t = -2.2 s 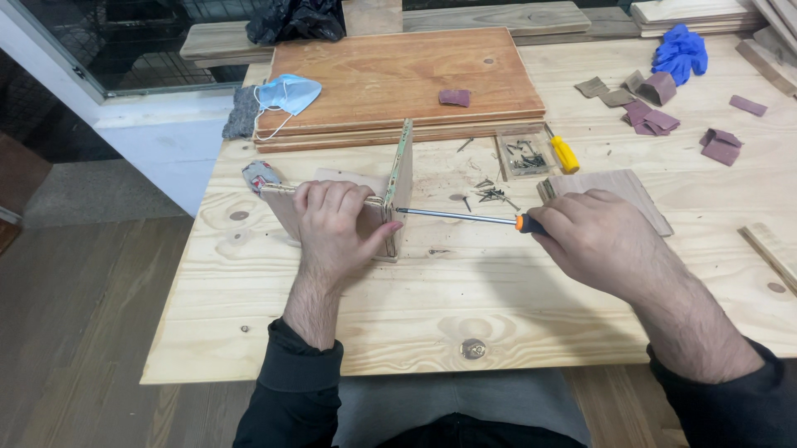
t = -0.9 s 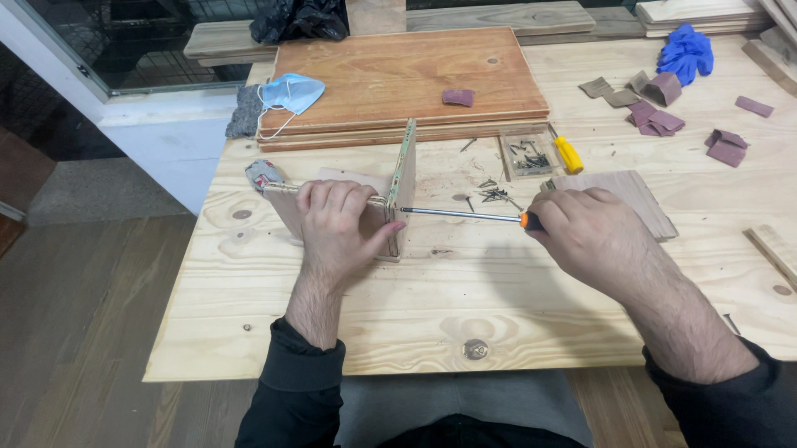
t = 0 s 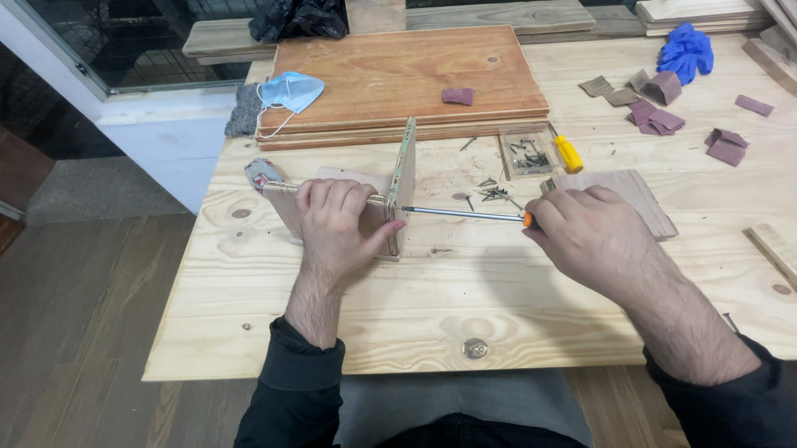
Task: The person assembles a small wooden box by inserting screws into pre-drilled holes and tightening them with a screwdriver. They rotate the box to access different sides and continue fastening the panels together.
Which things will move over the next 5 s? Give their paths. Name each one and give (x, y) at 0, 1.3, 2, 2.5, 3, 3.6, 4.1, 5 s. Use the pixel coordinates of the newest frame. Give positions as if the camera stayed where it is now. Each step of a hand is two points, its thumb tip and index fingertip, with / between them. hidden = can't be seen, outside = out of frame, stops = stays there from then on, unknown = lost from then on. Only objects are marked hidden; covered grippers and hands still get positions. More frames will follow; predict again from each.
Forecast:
black and orange screwdriver: (519, 219) (522, 219) (523, 214) (525, 212) (526, 212) (527, 211) (526, 213) (473, 272)
right hand: (530, 225)/(541, 217) (539, 221)/(547, 214) (537, 224)/(540, 202) (541, 213)/(544, 206) (540, 209)/(547, 209) (543, 212)/(544, 200) (535, 224)/(541, 203) (483, 282)/(488, 266)

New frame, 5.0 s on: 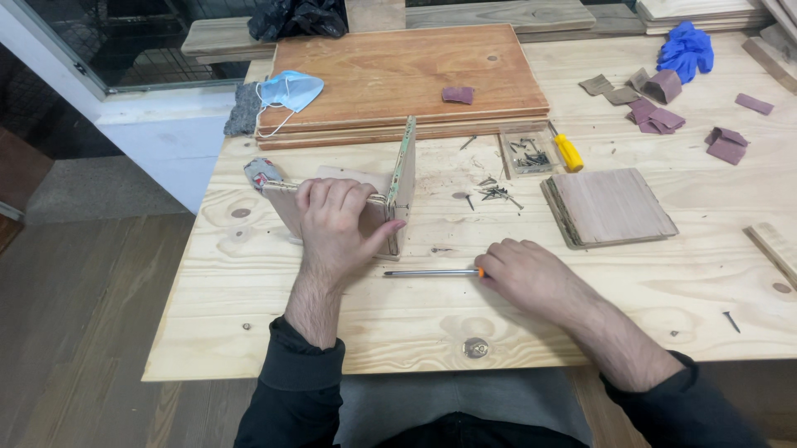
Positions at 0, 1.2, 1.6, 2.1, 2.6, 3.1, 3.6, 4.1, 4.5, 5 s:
black and orange screwdriver: (472, 271) (455, 272) (455, 272) (455, 272) (456, 272) (503, 246) (496, 253) (488, 257) (481, 236) (466, 215)
partly assembled wooden box: (362, 203) (362, 204) (362, 203) (361, 203) (359, 203) (356, 203) (356, 203) (354, 202) (348, 196) (336, 188)
small dark screw: (403, 207) (411, 208) (484, 187) hidden hidden hidden hidden hidden hidden hidden
small dark screw: hidden hidden hidden hidden hidden hidden hidden (388, 232) (381, 226) (368, 216)
left hand: (404, 225)/(373, 192) (403, 225)/(372, 193) (403, 226)/(372, 193) (402, 226)/(372, 193) (402, 224)/(368, 194) (397, 219)/(366, 194) (396, 218)/(366, 196) (393, 219)/(362, 196) (382, 211)/(351, 191) (370, 200)/(339, 178)
right hand: (482, 281)/(487, 266) (420, 206)/(419, 202) (495, 190)/(490, 188) (502, 206)/(501, 200) (488, 287)/(484, 266) (539, 259)/(527, 243) (531, 265)/(520, 251) (522, 260)/(521, 277) (508, 249)/(511, 229) (502, 213)/(495, 199)

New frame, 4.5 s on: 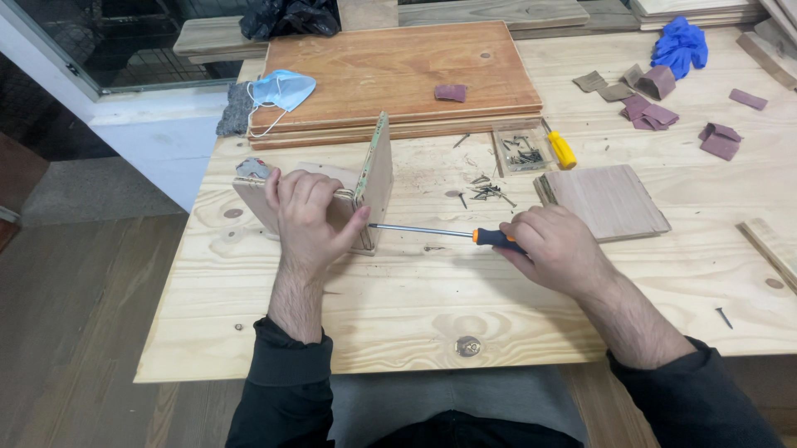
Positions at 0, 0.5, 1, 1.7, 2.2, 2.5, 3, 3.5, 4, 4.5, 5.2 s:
black and orange screwdriver: (470, 234) (455, 213) (453, 213) (451, 214) (452, 207) (451, 210) (453, 203) (451, 203) (451, 208) (451, 202) (453, 197)
partly assembled wooden box: (336, 195) (324, 188) (321, 186) (321, 185) (320, 184) (320, 183) (320, 184) (319, 183) (319, 184) (318, 185) (313, 188)
small dark screw: (371, 225) (359, 215) (360, 210) stops
left hand: (371, 210)/(340, 191) (358, 199)/(328, 177) (360, 196)/(327, 174) (359, 196)/(327, 167) (358, 195)/(326, 167) stops
right hand: (498, 247)/(501, 227) (492, 211)/(486, 197) (495, 207)/(499, 213) (504, 194)/(507, 225) (518, 195)/(503, 191) (510, 187)/(517, 229) (512, 197)/(502, 189) (517, 184)/(516, 203) (524, 179)/(501, 205) (507, 201)/(503, 180) (510, 203)/(515, 180)

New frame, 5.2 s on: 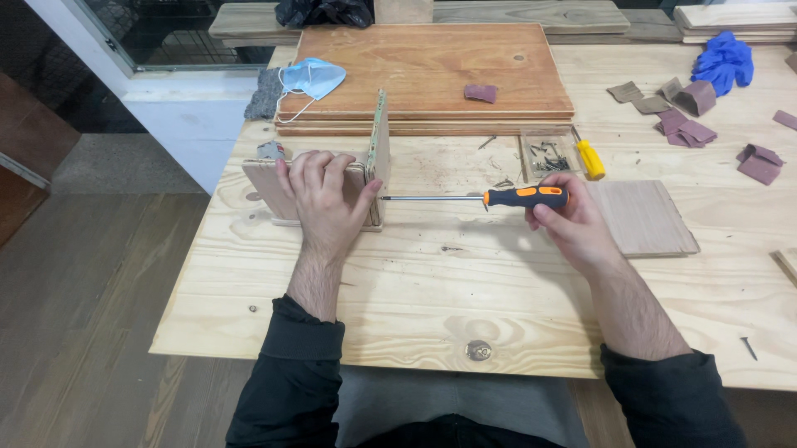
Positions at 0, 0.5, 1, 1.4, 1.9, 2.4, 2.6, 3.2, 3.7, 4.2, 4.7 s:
left hand: (383, 182)/(352, 158) (380, 181)/(350, 158) (380, 179)/(349, 157) (381, 180)/(349, 158) (380, 180)/(349, 157) (380, 180)/(349, 157) (380, 180)/(348, 157) (381, 180)/(350, 157) (379, 181)/(350, 154) (392, 201)/(396, 179) (385, 198)/(385, 194)
right hand: (534, 209)/(542, 186) (533, 208)/(535, 199) (543, 192)/(530, 204) (547, 193)/(529, 194) (539, 194)/(530, 215) (537, 197)/(520, 204) (522, 217)/(521, 193) (513, 225)/(513, 195) (508, 216)/(508, 191) (508, 213)/(508, 192) (521, 213)/(520, 190)

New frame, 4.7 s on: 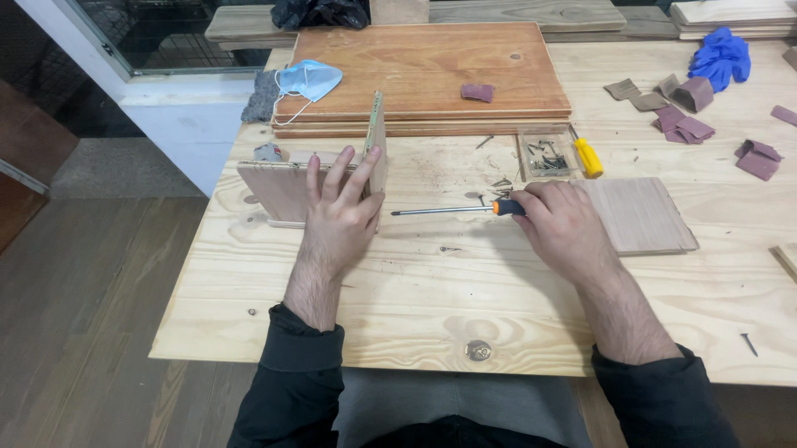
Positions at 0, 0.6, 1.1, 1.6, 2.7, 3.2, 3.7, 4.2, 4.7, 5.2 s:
black and orange screwdriver: (487, 208) (490, 209) (491, 209) (474, 240) (448, 250) (445, 252) (444, 259) (455, 264) (471, 223) (487, 216)
partly assembled wooden box: (335, 178) (335, 178) (335, 178) (338, 178) (336, 178) (335, 179) (344, 189) (346, 185) (344, 185) (351, 196)
left hand: (382, 200)/(382, 196) (383, 192)/(381, 196) (382, 195)/(385, 194) (390, 191)/(389, 193) (458, 251)/(446, 235) (386, 196)/(344, 156) (390, 192)/(350, 160) (410, 160)/(382, 138) (421, 140)/(398, 132) (429, 156)/(407, 151)
right hand: (518, 213)/(517, 190) (516, 222)/(514, 199) (516, 220)/(514, 198) (502, 244)/(497, 223) (461, 242)/(463, 238) (495, 215)/(495, 201) (476, 264)/(471, 246) (486, 270)/(473, 256) (507, 234)/(493, 229) (524, 230)/(507, 226)

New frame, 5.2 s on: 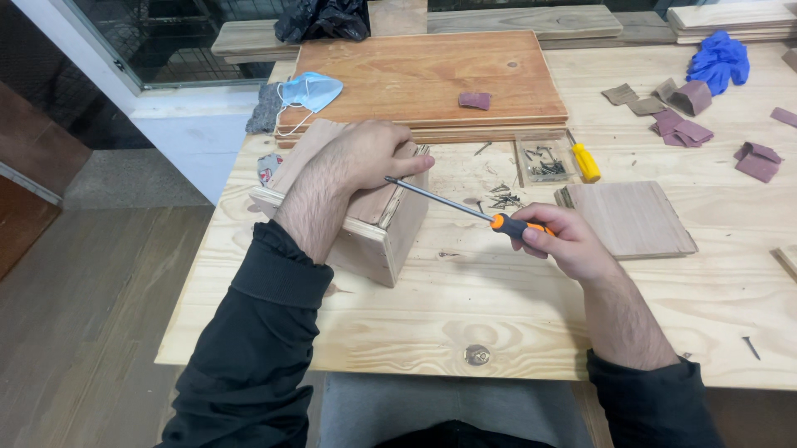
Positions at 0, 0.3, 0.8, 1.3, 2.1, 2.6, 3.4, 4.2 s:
black and orange screwdriver: (488, 219) (501, 227) (513, 239) stops
left hand: (429, 161)/(408, 156) (430, 157)/(404, 150) (427, 144)/(392, 147) stops
right hand: (524, 232)/(508, 228) (541, 238)/(529, 223) (556, 254)/(547, 247) (559, 254)/(550, 246) (559, 250)/(549, 248) (560, 247)/(549, 249) (548, 257)/(552, 236) (550, 254)/(560, 224)

